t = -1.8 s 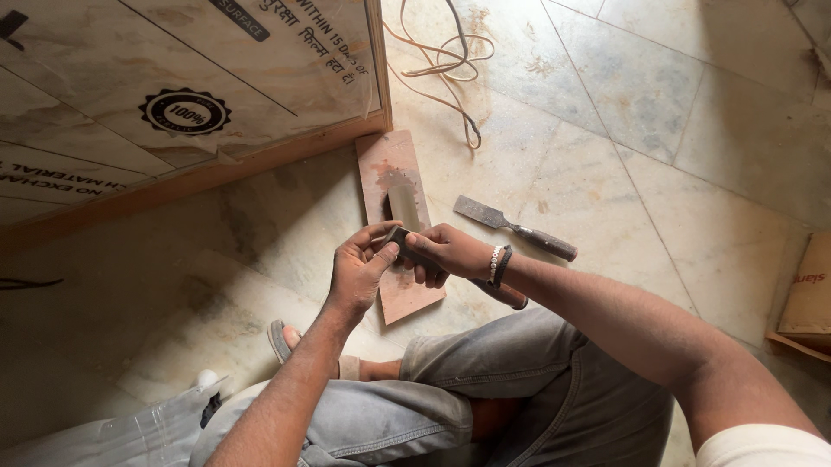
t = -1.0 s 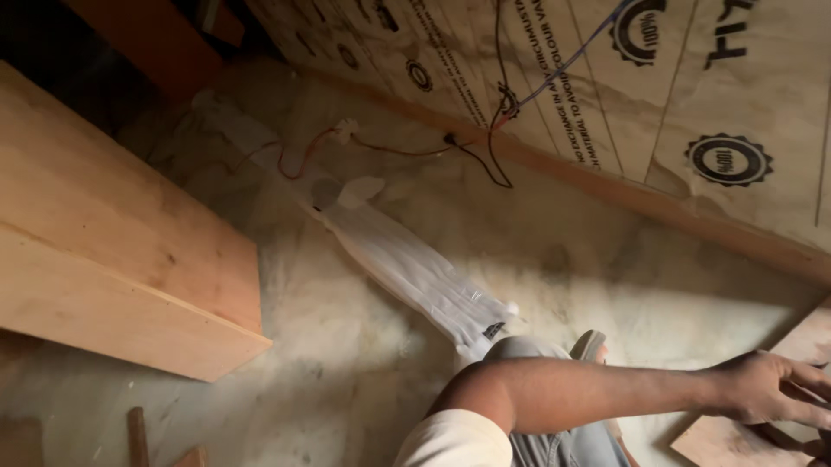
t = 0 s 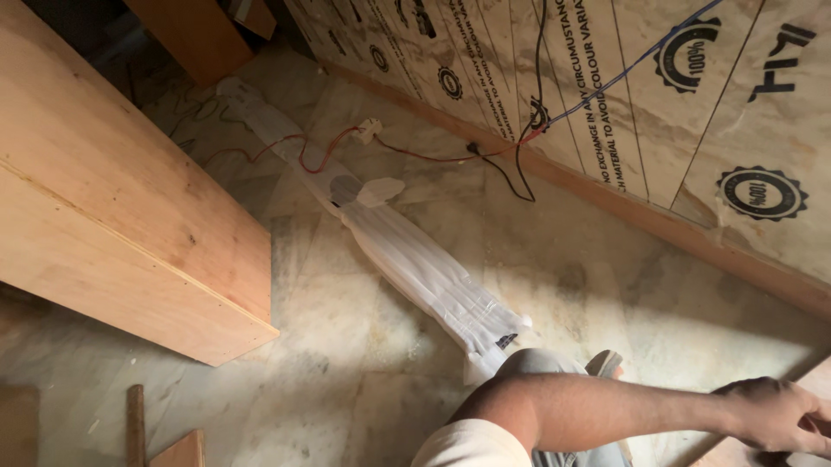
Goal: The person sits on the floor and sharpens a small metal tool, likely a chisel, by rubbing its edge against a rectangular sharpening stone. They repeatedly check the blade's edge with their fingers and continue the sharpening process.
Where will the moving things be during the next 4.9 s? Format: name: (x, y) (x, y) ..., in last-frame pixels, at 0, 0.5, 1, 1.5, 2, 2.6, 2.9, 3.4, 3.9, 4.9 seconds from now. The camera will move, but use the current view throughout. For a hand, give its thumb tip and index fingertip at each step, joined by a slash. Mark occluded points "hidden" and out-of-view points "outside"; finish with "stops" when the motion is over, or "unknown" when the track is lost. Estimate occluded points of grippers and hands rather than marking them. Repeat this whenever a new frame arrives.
wide chisel with brown wooden handle: hidden hidden (805, 459) (749, 461) (745, 457) (756, 457) (744, 456) (736, 455) (742, 448) (774, 435)
left hand: outside outside (782, 424)/(792, 420) outside/(742, 448) outside/(724, 454) outside/(732, 437) outside/(728, 436) outside/(707, 438) outside/(714, 431) outside/(746, 423)
right hand: (727, 349)/(699, 372) (709, 339)/(683, 367) (753, 393)/(728, 424) (766, 450)/outside (747, 443)/outside (749, 465)/(755, 442) outside/(750, 441) outside/(743, 439) (734, 453)/(739, 423) (767, 445)/(776, 419)

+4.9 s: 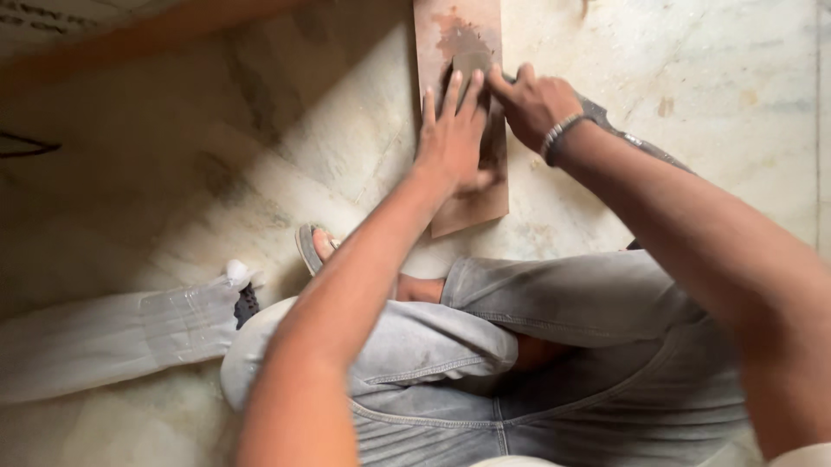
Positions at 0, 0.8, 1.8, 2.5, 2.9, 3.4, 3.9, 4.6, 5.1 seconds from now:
wide chisel with brown wooden handle: (499, 88) (502, 134) (498, 136) (494, 75) (488, 68) (484, 69) (486, 67) (499, 119) (497, 138)
left hand: (499, 183)/(478, 104) (492, 228)/(470, 152) (481, 228)/(472, 157) (496, 170)/(480, 77) (486, 162)/(469, 86) (499, 152)/(477, 69) (484, 159)/(468, 89) (492, 210)/(470, 131) (495, 220)/(474, 151)
right hand: (504, 100)/(491, 69) (505, 136)/(491, 114) (507, 145)/(494, 118) (499, 97)/(494, 61) (491, 91)/(488, 54) (490, 98)/(484, 53) (495, 96)/(485, 56) (501, 133)/(492, 103) (506, 147)/(493, 120)

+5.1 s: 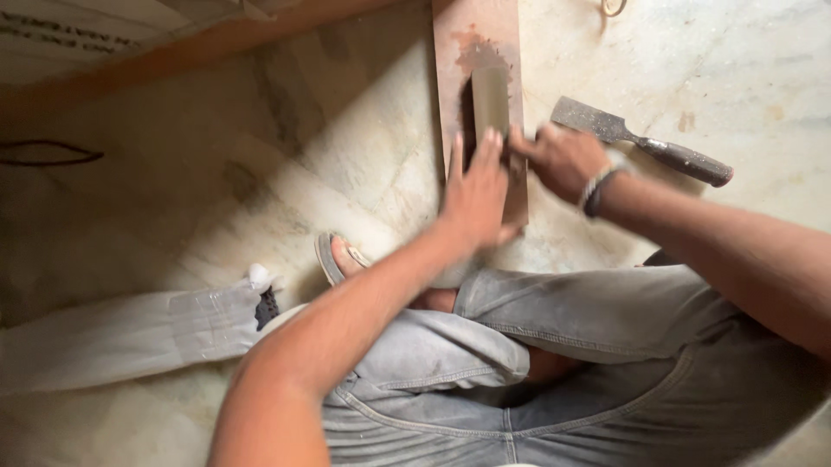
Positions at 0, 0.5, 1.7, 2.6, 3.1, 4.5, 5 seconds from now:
wide chisel with brown wooden handle: (517, 153) (512, 139) (516, 42) (500, 176) (503, 175) (526, 166) (513, 172)
left hand: (512, 236)/(493, 166) (511, 214)/(487, 151) (537, 111)/(487, 29) (447, 146)/(479, 133) (435, 149)/(473, 134) (445, 152)/(469, 126) (492, 174)/(502, 127)
right hand: (526, 162)/(514, 135) (522, 145)/(506, 118) (525, 63)/(530, 44) (497, 158)/(475, 169) (499, 155)/(487, 176) (537, 136)/(502, 185) (520, 137)/(510, 196)

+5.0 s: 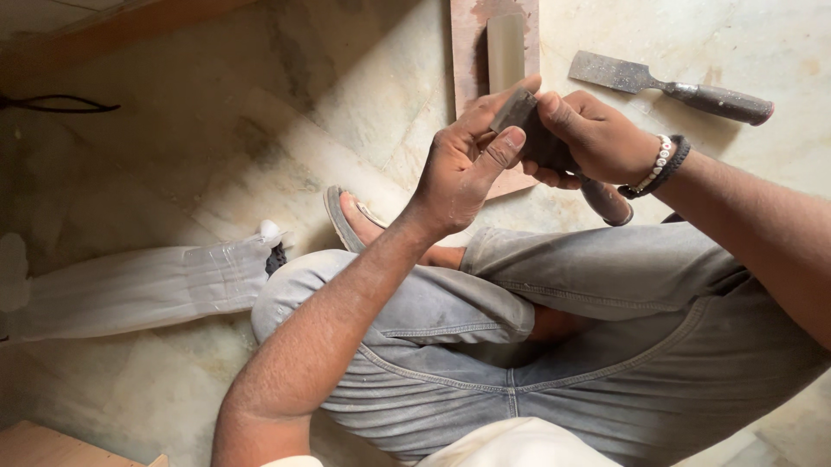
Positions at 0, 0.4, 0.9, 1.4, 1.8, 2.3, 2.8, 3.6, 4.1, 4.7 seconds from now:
wide chisel with brown wooden handle: (540, 137) (537, 135) (546, 143) (538, 146) (578, 114) (565, 114) (543, 114) (555, 126) (578, 103) (560, 100)
left hand: (521, 137)/(532, 89) (517, 136)/(523, 89) (515, 132)/(521, 105) (500, 125)/(507, 127) (498, 131)/(505, 132) (488, 124)/(492, 130) (543, 172)/(554, 100) (537, 162)/(514, 83) (522, 157)/(540, 93) (487, 121)/(489, 135)
right hand: (551, 100)/(532, 165) (551, 101)/(529, 165) (549, 102)/(529, 160) (551, 113)/(514, 167) (601, 66)/(551, 128) (587, 79)/(536, 128) (542, 133)/(534, 107) (524, 149)/(544, 99) (539, 126)/(566, 74) (579, 94)/(551, 109)

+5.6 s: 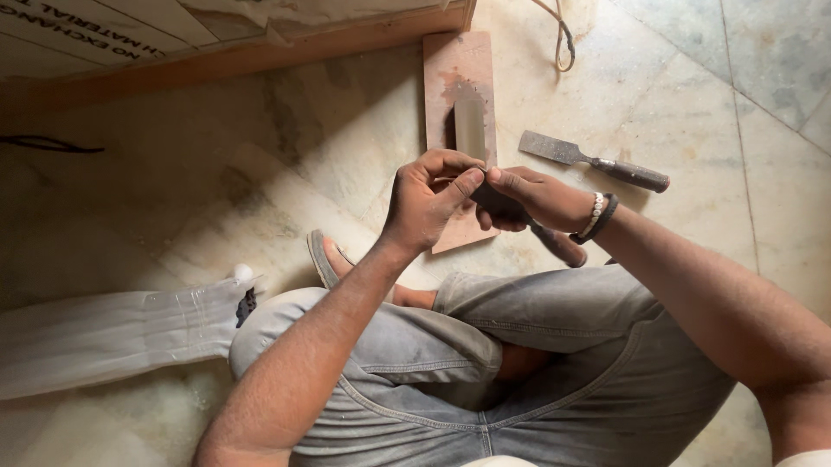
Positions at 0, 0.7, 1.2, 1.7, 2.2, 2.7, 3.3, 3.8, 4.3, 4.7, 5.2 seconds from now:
wide chisel with brown wooden handle: (500, 202) (504, 169) (488, 138) (487, 126) (490, 159) (489, 183) (486, 162) (484, 140) (488, 107) (491, 146) (485, 137)
left hand: (476, 175)/(479, 172) (484, 236)/(476, 160) (487, 204)/(472, 123) (485, 194)/(470, 115) (483, 226)/(474, 144) (474, 260)/(470, 181) (478, 235)/(465, 148) (477, 214)/(469, 126) (474, 181)/(468, 101) (472, 204)/(465, 131) (470, 204)/(467, 124)
right hand: (492, 167)/(475, 209) (496, 185)/(488, 155) (481, 142)/(477, 127) (478, 128)/(478, 118) (486, 168)/(477, 153) (487, 185)/(473, 173) (482, 170)/(474, 156) (480, 147)/(473, 138) (484, 120)/(479, 109) (487, 149)/(478, 138) (484, 146)/(476, 134)

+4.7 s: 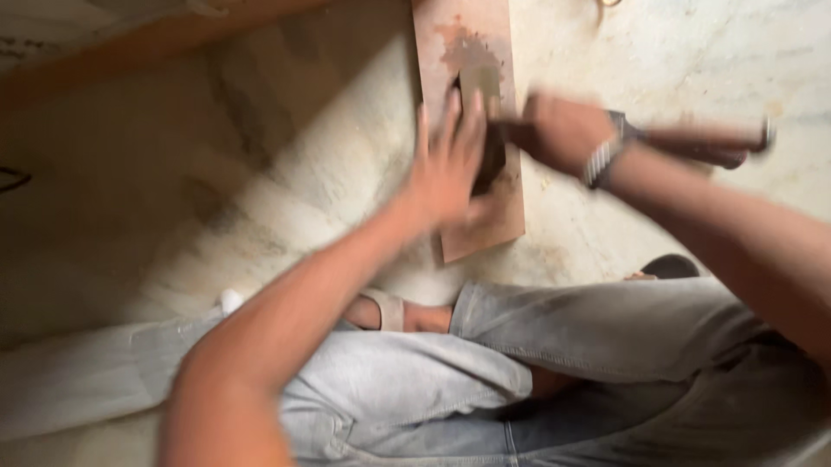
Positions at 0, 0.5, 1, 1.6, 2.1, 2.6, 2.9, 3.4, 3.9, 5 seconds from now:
wide chisel with brown wooden handle: (512, 131) (503, 119) (500, 97) (509, 115) (511, 136) (522, 26) (523, 115) (506, 190) (494, 194) (477, 208)
left hand: (490, 208)/(475, 115) (489, 208)/(477, 105) (495, 194)/(477, 81) (501, 204)/(482, 93) (491, 223)/(486, 107) (508, 110)/outside (400, 78)/(402, 120) (477, 208)/(496, 164) (467, 183)/(491, 150) (462, 150)/(476, 158)
right hand: (506, 136)/(494, 121) (502, 132)/(491, 116) (501, 113)/(492, 87) (501, 122)/(491, 111) (506, 141)/(492, 131) (516, 44)/(515, 10) (531, 126)/(501, 112) (536, 147)/(479, 174) (519, 150)/(475, 192) (508, 175)/(469, 209)

